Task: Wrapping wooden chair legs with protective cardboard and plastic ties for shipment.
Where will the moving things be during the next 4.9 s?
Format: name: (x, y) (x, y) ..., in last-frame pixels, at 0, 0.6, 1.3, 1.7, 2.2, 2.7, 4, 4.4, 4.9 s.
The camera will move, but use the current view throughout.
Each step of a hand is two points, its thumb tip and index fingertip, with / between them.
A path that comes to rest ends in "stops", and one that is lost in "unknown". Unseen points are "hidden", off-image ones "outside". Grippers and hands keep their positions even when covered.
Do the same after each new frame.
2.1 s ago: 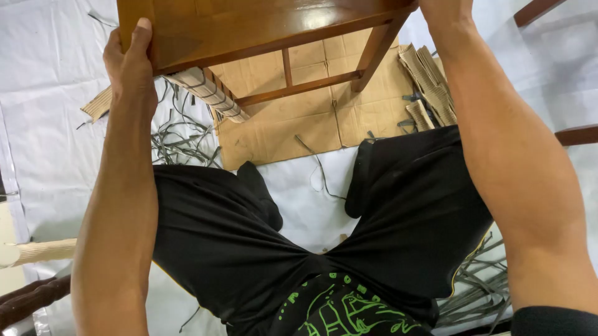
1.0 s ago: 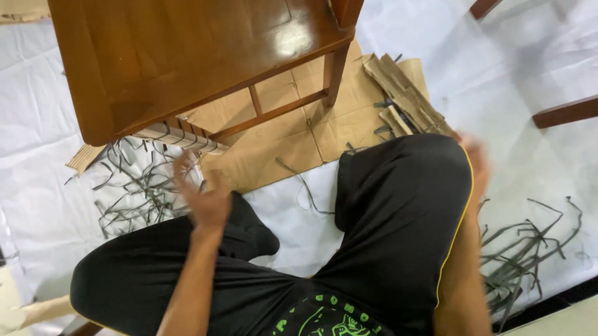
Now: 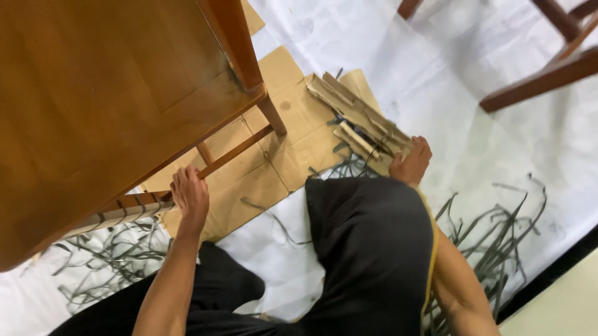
brown cardboard wrapping piece: (366, 114) (369, 121) (363, 116) (370, 137) (379, 146) (364, 135) (383, 166) (415, 253) outside
left hand: (204, 178)/(197, 173) (257, 234)/(250, 221) (260, 242)/(250, 228) (267, 246)/(255, 230) (267, 244)/(255, 230) (269, 243)/(257, 232) (263, 240)/(257, 230) (249, 237)/(240, 224) (161, 317)/(156, 304)
right hand: (398, 155)/(412, 137) (384, 169)/(385, 165) (387, 155)/(391, 151) (402, 177)/(402, 175) (420, 187)/(419, 183) (388, 164)/(386, 161) (426, 179)/(429, 180) (468, 183)/(471, 181) outside

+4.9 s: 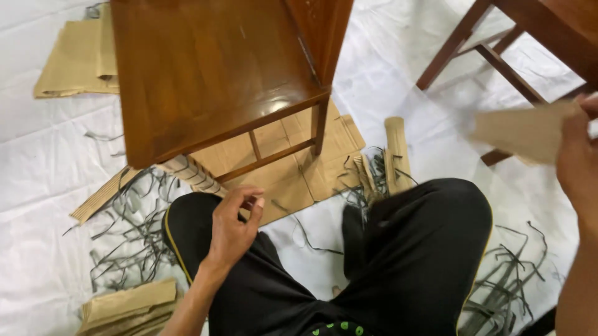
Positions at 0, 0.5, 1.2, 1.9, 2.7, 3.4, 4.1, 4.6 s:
brown cardboard wrapping piece: (523, 133) (346, 114) (321, 124) (318, 126) (321, 120) (316, 125) (316, 129) (317, 124)
dark plastic tie: hidden hidden hidden hidden hidden hidden (359, 169) (325, 137)
left hand: (262, 204)/(262, 193) (319, 148)/(312, 130) (317, 126)/(309, 121) (316, 122)/(309, 113) (315, 130)/(303, 115) (325, 112)/(310, 107) (325, 120)/(309, 112) (326, 114)/(313, 109)
right hand: (579, 110)/(575, 103) (368, 89)/(372, 86) (322, 117)/(324, 95) (318, 117)/(317, 94) (328, 111)/(331, 98) (358, 145)/(358, 142) (363, 177)/(360, 172) (331, 122)/(332, 124)

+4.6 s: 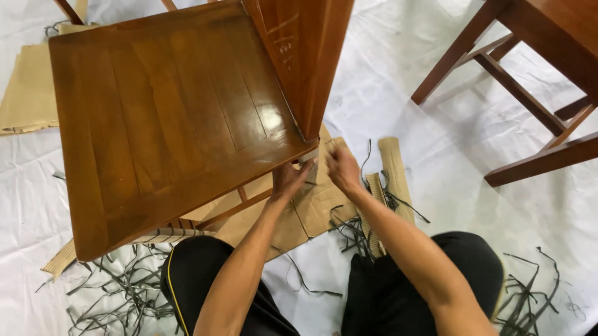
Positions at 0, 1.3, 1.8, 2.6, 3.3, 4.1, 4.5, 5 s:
brown cardboard wrapping piece: (309, 168) (314, 174) (314, 173) (320, 163) (323, 164) (324, 173) (320, 169) (320, 169)
dark plastic tie: (320, 175) (316, 159) (307, 164) (314, 166) (313, 165) (316, 159) (311, 159) (314, 155)
left hand: (319, 158)/(304, 149) (297, 157)/(295, 156) (305, 165)/(304, 169) (314, 170)/(314, 165) (323, 178)/(325, 187) (312, 174)/(318, 156) (311, 166)/(308, 165) (311, 157)/(311, 163)
right hand: (326, 158)/(327, 159) (307, 162)/(307, 148) (324, 159)/(326, 155) (319, 172)/(319, 167) (319, 169)/(314, 166) (317, 169)/(315, 166) (321, 168)/(319, 165) (316, 165)/(315, 163)

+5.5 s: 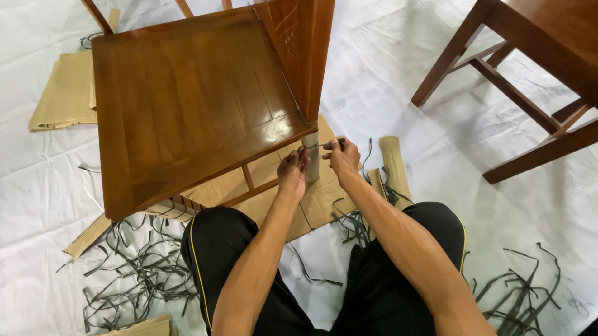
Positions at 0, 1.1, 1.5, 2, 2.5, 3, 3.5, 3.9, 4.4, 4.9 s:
left hand: (294, 152)/(296, 154) (304, 151)/(303, 155) (315, 154)/(312, 158) (314, 149)/(313, 153) (313, 149)/(312, 155) (313, 149)/(311, 153) (313, 150)/(309, 153) (311, 152)/(308, 148) (310, 152)/(308, 151) (306, 152)/(303, 151)
right hand: (333, 141)/(328, 146) (322, 148)/(322, 153) (321, 150)/(319, 156) (318, 153)/(316, 156) (315, 156)/(313, 159) (314, 154)/(314, 159) (317, 151)/(315, 156) (319, 146)/(315, 154) (316, 146)/(315, 156) (321, 145)/(318, 151)

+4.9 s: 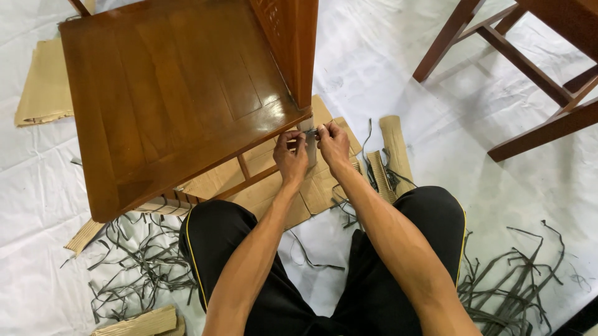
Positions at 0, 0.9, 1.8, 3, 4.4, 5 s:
dark plastic tie: hidden hidden hidden hidden (337, 198) (309, 192)
left hand: (303, 136)/(301, 135) (302, 136)/(298, 133) (298, 225)/(293, 224) (308, 226)/(307, 222) (307, 222)/(305, 218) (307, 181)/(307, 177)
right hand: (320, 128)/(317, 135) (329, 127)/(327, 132) (361, 220)/(360, 217) (365, 218)/(368, 214) (340, 208)/(343, 188) (311, 198)/(311, 191)

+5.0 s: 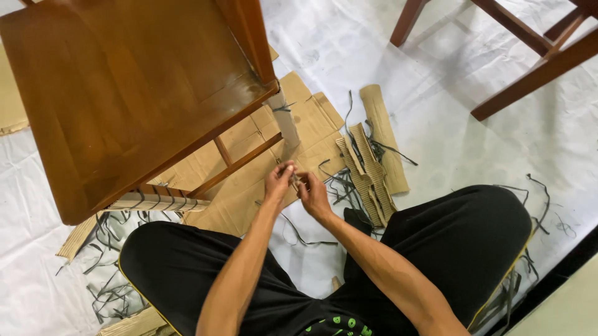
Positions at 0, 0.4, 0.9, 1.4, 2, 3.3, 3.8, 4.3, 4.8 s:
dark plastic tie: (295, 177) (313, 131) (300, 110) (298, 106) (283, 132) (281, 132) (284, 130) (285, 125) (289, 125)
left hand: (292, 166)/(292, 162) (262, 128)/(258, 125) (273, 114)/(273, 115) (265, 116)/(265, 124) (280, 137)/(280, 139) (288, 146)/(292, 143) (278, 128)/(285, 124) (287, 129)/(285, 135) (288, 127)/(287, 129)
right hand: (297, 183)/(297, 176) (308, 112)/(306, 111) (275, 99)/(276, 100) (292, 100)/(290, 102) (300, 127)/(302, 126) (288, 131)/(284, 130) (290, 135)/(287, 130) (290, 131)/(287, 128) (292, 130)/(289, 126)

